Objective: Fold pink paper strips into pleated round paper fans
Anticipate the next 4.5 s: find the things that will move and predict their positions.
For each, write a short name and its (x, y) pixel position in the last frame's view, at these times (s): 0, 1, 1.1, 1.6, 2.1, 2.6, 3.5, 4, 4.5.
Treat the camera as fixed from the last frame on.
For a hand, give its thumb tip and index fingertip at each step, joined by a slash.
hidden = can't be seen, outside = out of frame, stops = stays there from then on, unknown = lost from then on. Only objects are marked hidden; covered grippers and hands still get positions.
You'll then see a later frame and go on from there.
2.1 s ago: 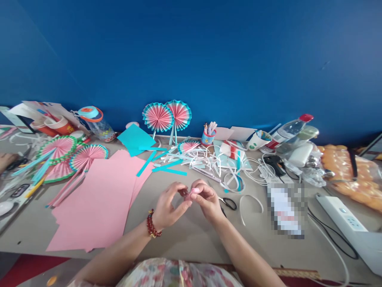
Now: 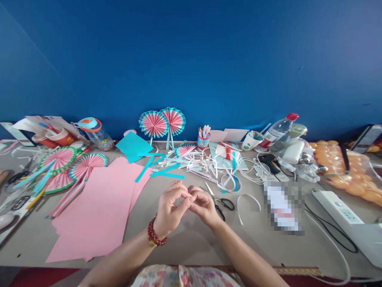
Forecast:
pink pleated paper fan piece: (191, 197) (192, 195) (192, 197) (192, 210) (191, 201) (183, 194) (187, 192) (203, 188) (198, 189)
left hand: (192, 196)/(192, 202) (192, 196)/(191, 201) (195, 200)/(194, 200) (193, 199)/(197, 197) (187, 191)/(188, 190) (178, 187)/(180, 183) (179, 188)/(181, 187) (182, 170)/(185, 169) (188, 151)/(188, 153)
right hand: (188, 203)/(192, 208) (189, 200)/(192, 204) (191, 201)/(192, 204) (196, 205)/(190, 201) (201, 196)/(186, 196) (196, 187)/(194, 184) (189, 191)/(186, 186) (198, 181)/(197, 181) (196, 183)/(196, 181)

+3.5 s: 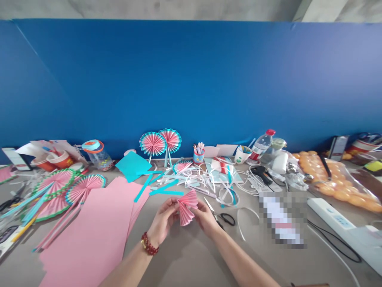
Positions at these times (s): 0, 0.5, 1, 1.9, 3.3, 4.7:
pink pleated paper fan piece: (187, 206) (202, 202) (198, 204) (194, 210) (191, 216) (191, 213)
teal-edged pink pleated fan piece: (183, 167) (183, 167) (187, 166) (178, 198) (178, 199) (180, 204)
left hand: (179, 203)/(181, 202) (181, 185)/(184, 184) (186, 167)/(186, 169) (178, 203)/(179, 205) (176, 212)/(181, 211) (181, 212)/(182, 204)
right hand: (189, 206)/(186, 201) (197, 195)/(196, 195) (195, 197)/(195, 196) (191, 204)/(192, 201) (186, 209)/(186, 203) (187, 207)/(188, 205)

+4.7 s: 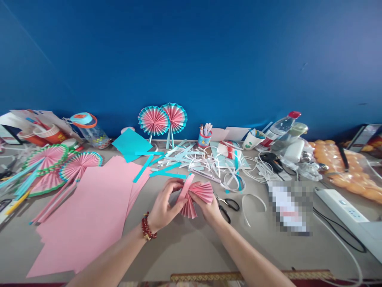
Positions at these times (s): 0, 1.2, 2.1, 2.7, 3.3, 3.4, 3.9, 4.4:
teal-edged pink pleated fan piece: (184, 190) (184, 186) (183, 183) (184, 185) (182, 182) (182, 182) (181, 183) (181, 185)
left hand: (184, 198)/(186, 189) (180, 196)/(180, 195) (180, 194)/(182, 194) (179, 196)/(184, 194) (181, 196)/(183, 192) (181, 196)/(184, 194) (183, 198)/(185, 198) (182, 195)/(181, 201)
right hand: (191, 193)/(192, 190) (189, 201)/(188, 197) (190, 195)/(192, 192) (193, 194)/(194, 194) (190, 196)/(192, 195) (190, 196)/(192, 196) (188, 198)/(192, 197) (188, 199)/(191, 197)

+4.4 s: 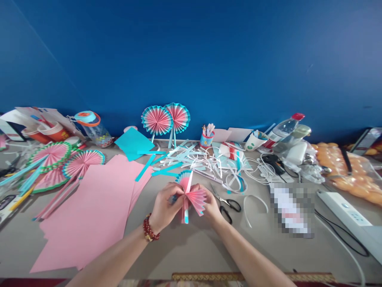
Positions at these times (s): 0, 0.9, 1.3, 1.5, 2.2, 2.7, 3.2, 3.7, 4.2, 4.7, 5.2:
pink pleated paper fan piece: (195, 202) (191, 195) (192, 195) (192, 195) (193, 195) (190, 195) (189, 198) (193, 196) (199, 201) (198, 198) (196, 198)
teal-edged pink pleated fan piece: (183, 185) (185, 183) (186, 183) (186, 183) (186, 183) (186, 181) (189, 184) (193, 184) (192, 191) (192, 189) (192, 187)
left hand: (184, 195)/(184, 200) (183, 197)/(185, 201) (184, 198)/(185, 202) (184, 198)/(185, 202) (185, 197)/(186, 201) (183, 197)/(186, 199) (183, 199)/(184, 198) (185, 198)/(185, 198) (184, 197)/(191, 198) stops
right hand: (191, 199)/(194, 197) (190, 195)/(189, 193) (190, 195)/(191, 193) (191, 195)/(191, 193) (192, 194)/(192, 191) (191, 196)/(190, 191) (196, 200)/(192, 192) (196, 200)/(194, 195) (195, 193)/(195, 192) (195, 190)/(194, 193) (192, 193)/(193, 193)

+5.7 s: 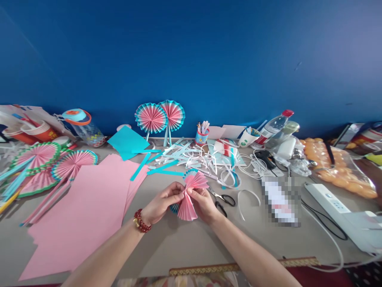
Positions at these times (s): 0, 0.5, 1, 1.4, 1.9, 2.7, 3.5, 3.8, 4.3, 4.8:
pink pleated paper fan piece: (192, 197) (191, 193) (190, 189) (192, 187) (194, 183) (196, 186) (195, 184) (196, 183) (198, 186) (189, 179)
teal-edged pink pleated fan piece: (186, 187) (189, 184) (191, 181) (195, 178) (197, 175) (194, 178) (194, 175) (195, 175) (198, 175) (183, 189)
right hand: (189, 190)/(188, 194) (188, 189)/(189, 189) (188, 189)/(188, 190) (192, 185)/(192, 185) (192, 184)/(192, 187) (191, 187)/(192, 186) (193, 185)/(194, 181) (193, 185)/(194, 181) (194, 186)/(197, 182) (195, 181)/(193, 180)

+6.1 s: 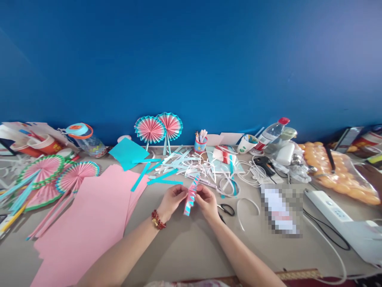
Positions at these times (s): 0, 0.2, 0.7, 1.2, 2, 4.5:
pink pleated paper fan piece: (192, 195) (191, 197) (191, 199) (198, 200) (182, 195) (167, 196)
teal-edged pink pleated fan piece: (190, 201) (190, 202) (191, 205) (198, 190) (183, 187) (166, 188)
small red and white packet: (223, 156) (223, 156) (223, 156) (223, 156) (223, 156) (234, 138)
left hand: (190, 191)/(188, 196) (189, 192)/(187, 196) (188, 192)/(185, 197) (186, 196)/(188, 199) (176, 194)/(175, 200) (168, 192)/(169, 190)

